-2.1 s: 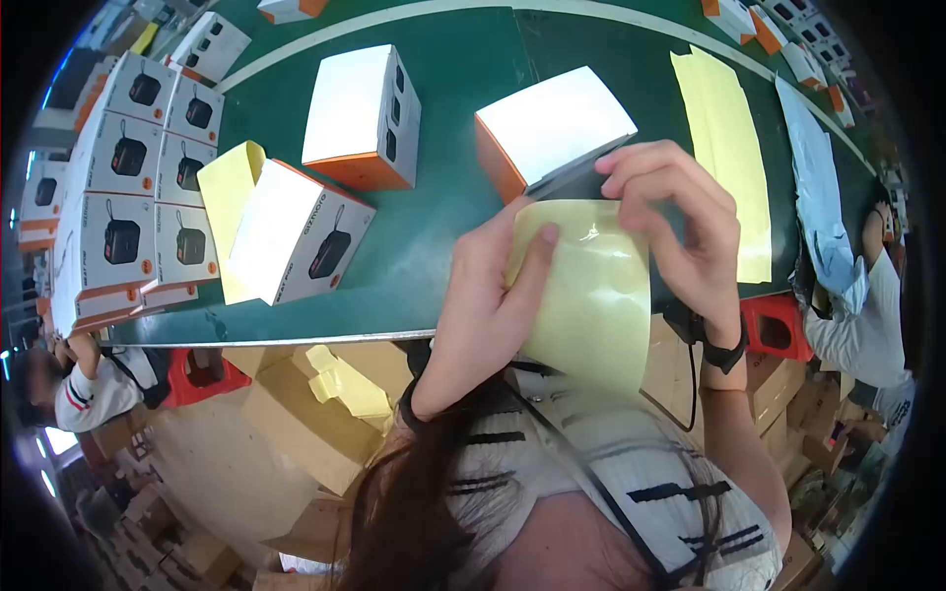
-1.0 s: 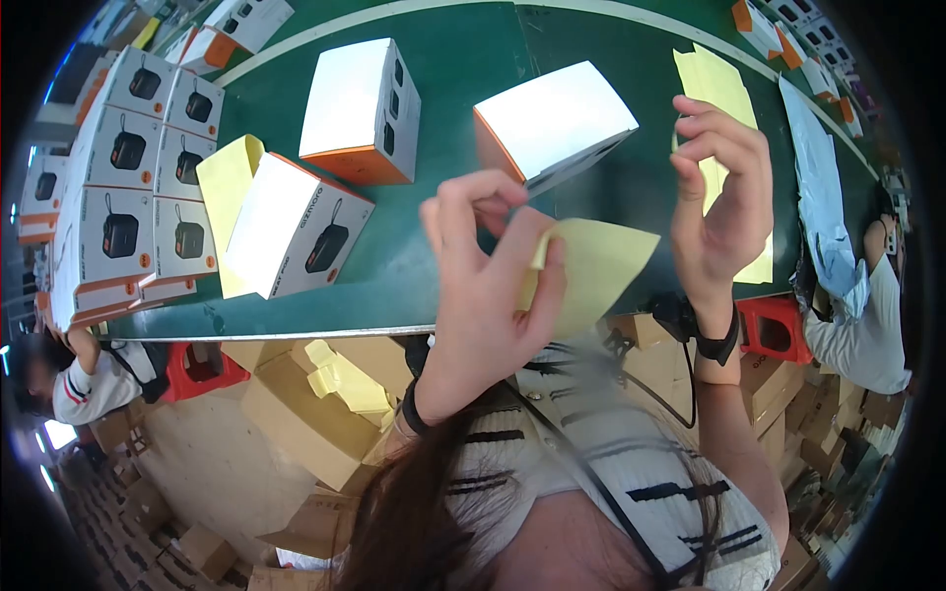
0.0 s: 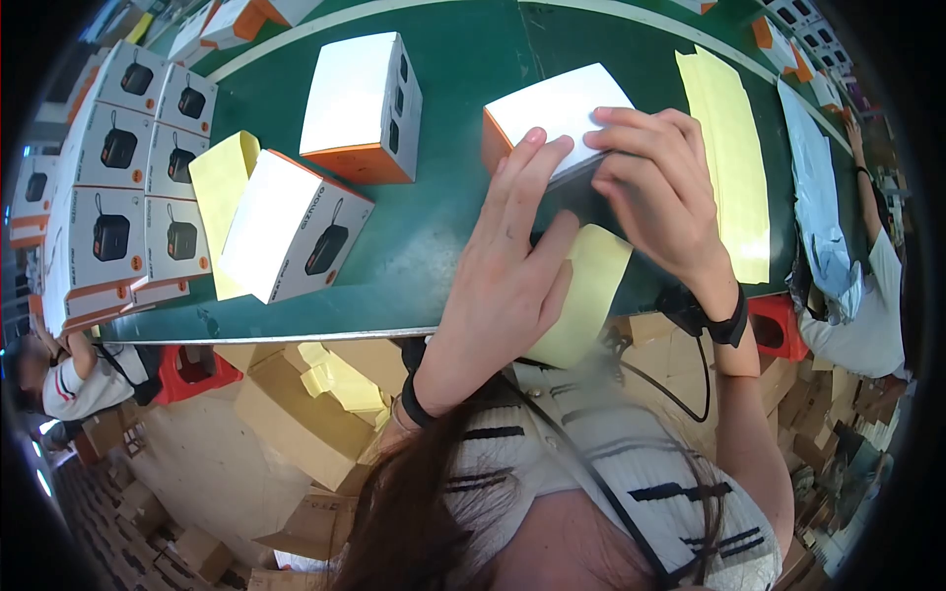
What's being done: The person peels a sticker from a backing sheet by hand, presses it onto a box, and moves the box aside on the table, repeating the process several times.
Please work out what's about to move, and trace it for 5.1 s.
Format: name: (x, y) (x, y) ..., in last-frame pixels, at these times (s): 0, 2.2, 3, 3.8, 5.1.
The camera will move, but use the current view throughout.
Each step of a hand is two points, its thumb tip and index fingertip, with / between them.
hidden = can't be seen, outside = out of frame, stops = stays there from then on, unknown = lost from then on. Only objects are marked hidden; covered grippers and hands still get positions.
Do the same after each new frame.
yellow sticker backing sheet: (585, 293) (579, 291) (645, 326) (619, 308) (614, 306)
white and orange speaker box: (559, 127) (601, 123) (619, 142) stops
left hand: (549, 249)/(561, 231) (532, 230)/(505, 200) (589, 283)/(603, 277) (599, 264)/(542, 123) (601, 255)/(575, 141)
right hand: (613, 172)/(612, 161) (727, 231)/(696, 125) (639, 310)/(635, 284) (659, 263)/(689, 222) (645, 248)/(642, 232)

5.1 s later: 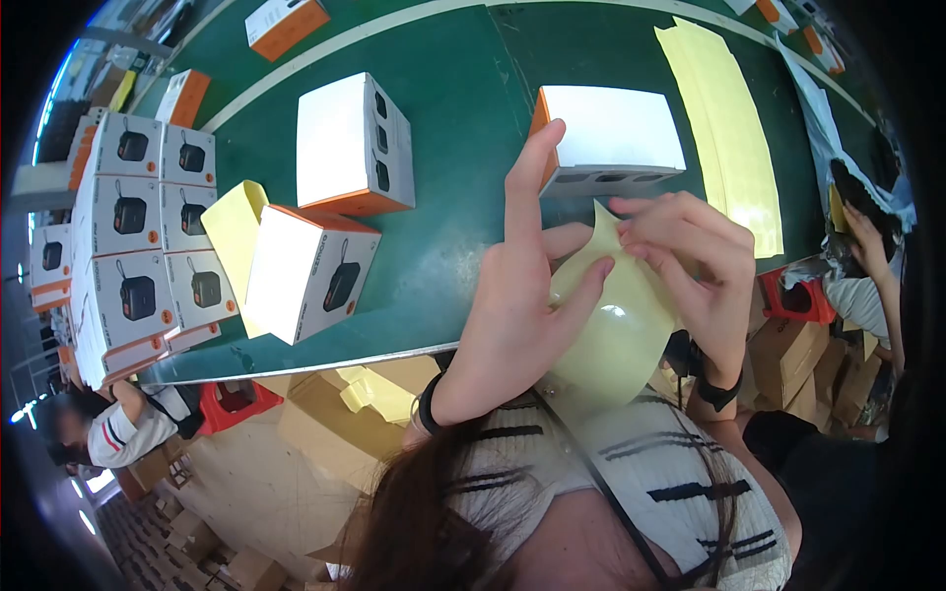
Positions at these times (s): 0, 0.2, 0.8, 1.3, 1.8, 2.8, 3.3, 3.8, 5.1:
yellow sticker backing sheet: (613, 313) (613, 289) (617, 305) (621, 318) (618, 310) (632, 302) (631, 306) (626, 309) (652, 267)
left hand: (596, 264)/(553, 155) (590, 259)/(563, 169) (600, 255)/(611, 217) (588, 246)/(589, 194) (573, 259)/(590, 222) (597, 272)/(598, 252) (598, 274)/(596, 257) (593, 266)/(591, 240) (635, 194)/(632, 170)
right hand: (642, 249)/(635, 235) (656, 215)/(659, 201) (654, 247)/(651, 234) (639, 245)/(641, 217) (631, 248)/(634, 224) (640, 288)/(635, 263) (645, 286)/(637, 248) (647, 282)/(639, 241) (679, 223)/(681, 196)

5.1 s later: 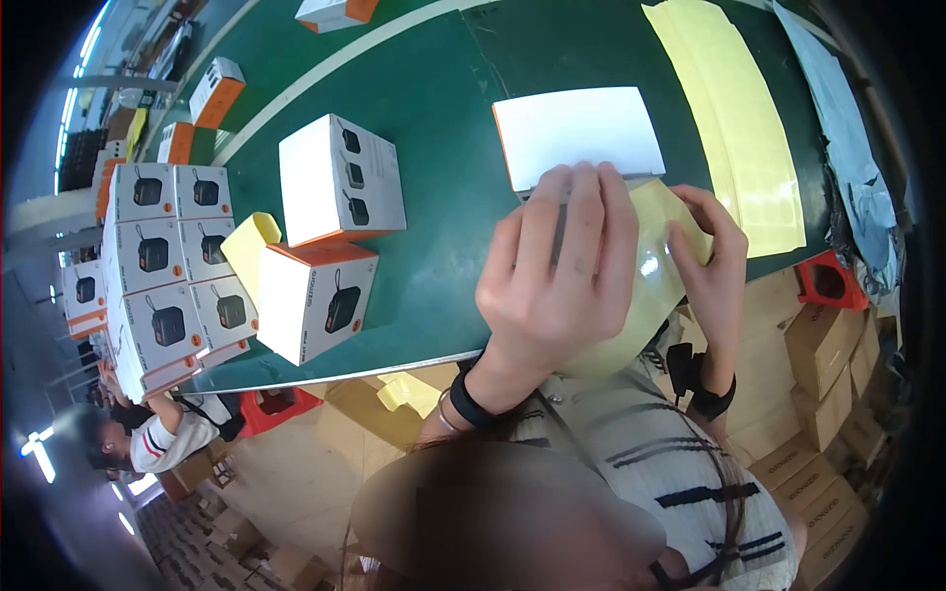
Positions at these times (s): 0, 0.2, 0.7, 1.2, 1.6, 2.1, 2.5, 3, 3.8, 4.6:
yellow sticker backing sheet: (647, 273) (647, 269) (684, 237) (672, 269) (663, 267) (489, 397) (482, 382) (467, 390) (461, 401) (363, 411)
white and orange speaker box: (578, 145) (578, 138) (594, 96) outside outside hidden hidden hidden hidden hidden
left hand: (597, 209)/(591, 183) (601, 229)/(603, 185) (573, 149)/(570, 32) outside (668, 182)/(660, 69) (464, 411)/(471, 383) (475, 388)/(454, 358) (465, 390)/(458, 382) (468, 418)/(457, 398) (359, 400)/(330, 399)
right hand: (677, 224)/(677, 194) (675, 222)/(675, 192) (740, 205)/(744, 171) (780, 209)/(782, 179) (758, 186)/(745, 127) (515, 387)/(585, 247) (525, 386)/(532, 304) (507, 386)/(517, 363) (526, 380)/(504, 387) (382, 382)/(343, 378)

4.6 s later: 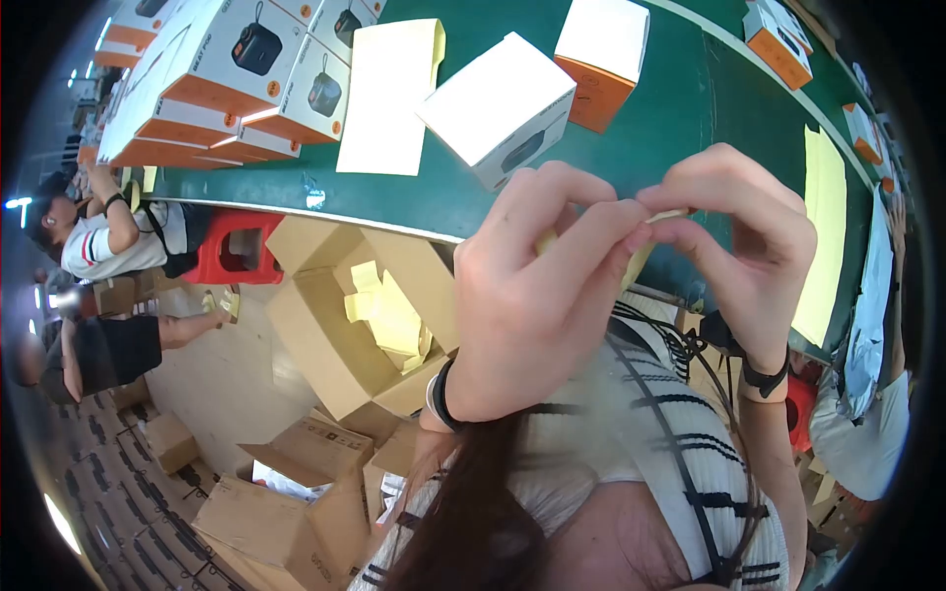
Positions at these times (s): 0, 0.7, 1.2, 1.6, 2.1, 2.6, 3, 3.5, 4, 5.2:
yellow sticker backing sheet: (628, 251) (617, 246) (630, 247) (644, 259) (660, 285) (656, 304) (664, 306) (636, 274) (486, 235) (594, 275)
white and orange speaker box: (498, 109) (498, 109) (498, 109) (498, 109) (498, 109) (498, 109) (498, 109) (498, 109) (500, 100) (639, 157)
left hand: (623, 238)/(628, 210) (599, 238)/(615, 211) (610, 237)/(629, 211) (629, 236)/(641, 217) (646, 244)/(657, 231) (650, 253)/(658, 245) (660, 247)/(664, 239) (619, 229)/(620, 225) (463, 162)/(380, 86) (598, 197)/(626, 155)
right hand: (665, 232)/(658, 199) (648, 220)/(660, 194) (657, 231)/(668, 220) (661, 233)/(685, 217) (676, 245)/(692, 241) (679, 253)/(688, 245) (683, 254)/(693, 242) (668, 250)/(674, 218) (583, 60)/(574, 40) (668, 203)/(660, 204)

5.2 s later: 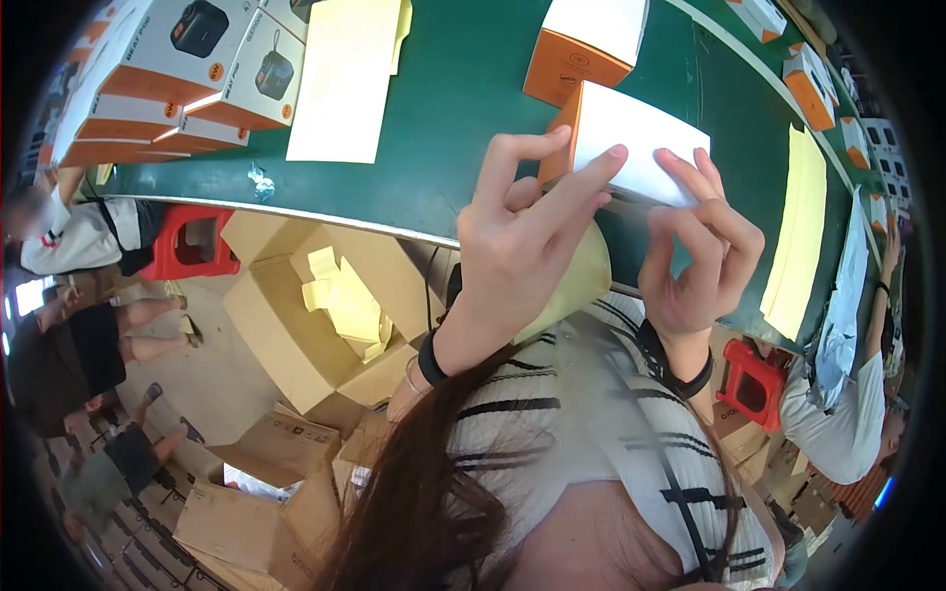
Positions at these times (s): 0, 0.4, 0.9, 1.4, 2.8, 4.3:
yellow sticker backing sheet: (573, 281) (583, 269) (639, 263) (558, 202) (669, 302) (661, 267)
white and orange speaker box: (624, 148) (626, 147) (688, 135) (771, 18) hidden hidden
left hand: (579, 192)/(618, 150) (580, 199)/(610, 154) (624, 192)/(660, 157) (505, 151)/(443, 53) (691, 267)/(678, 166) (662, 241)/(699, 144)
right hand: (657, 204)/(652, 206) (654, 197)/(661, 196) (697, 124)/(698, 77) outside (699, 278)/(719, 263) (684, 257)/(698, 242)

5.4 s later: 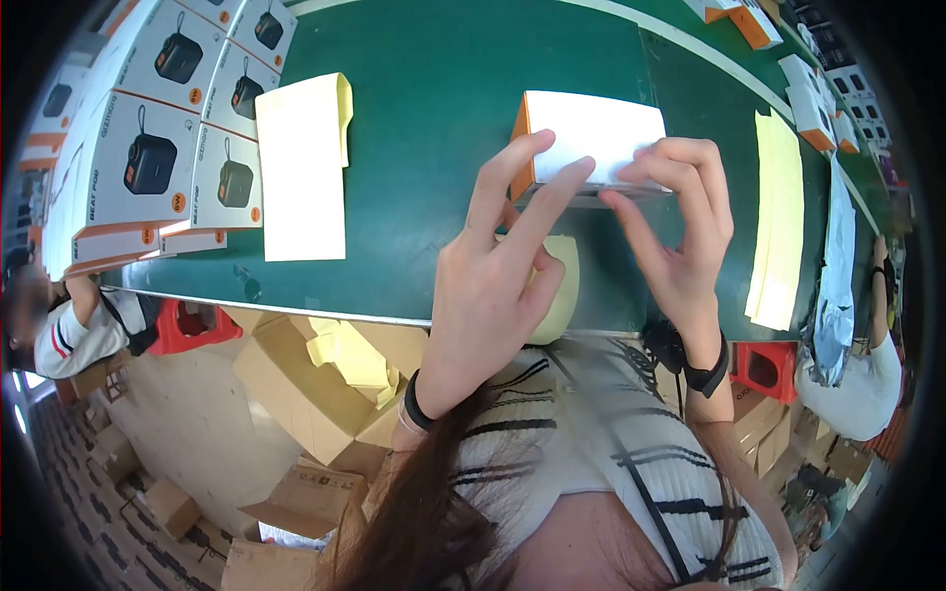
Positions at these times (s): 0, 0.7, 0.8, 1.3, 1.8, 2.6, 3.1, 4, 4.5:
yellow sticker backing sheet: (556, 288) (551, 296) (503, 294) (446, 256) (647, 347) (705, 356) (675, 377) (667, 309) (689, 303)
white and orange speaker box: (588, 148) (621, 41) outside hidden hidden hidden hidden hidden hidden
white and orange speaker box: outside outside outside outside (702, 171) (729, 174) stops
left hand: (532, 252)/(581, 162) (520, 232)/(518, 121) (475, 227)/(433, 136) (334, 157)/(268, 151) (642, 253)/(575, 177) (683, 341)/(699, 292) (653, 359)/(692, 330) (616, 251)/(633, 218) (660, 285)/(678, 212)
right hand: (618, 202)/(633, 171) (660, 22)/outside outside outside (710, 208)/(760, 129) (717, 313)/(741, 309) (690, 366)/(717, 356) (709, 306)/(751, 207) (726, 301)/(780, 221)

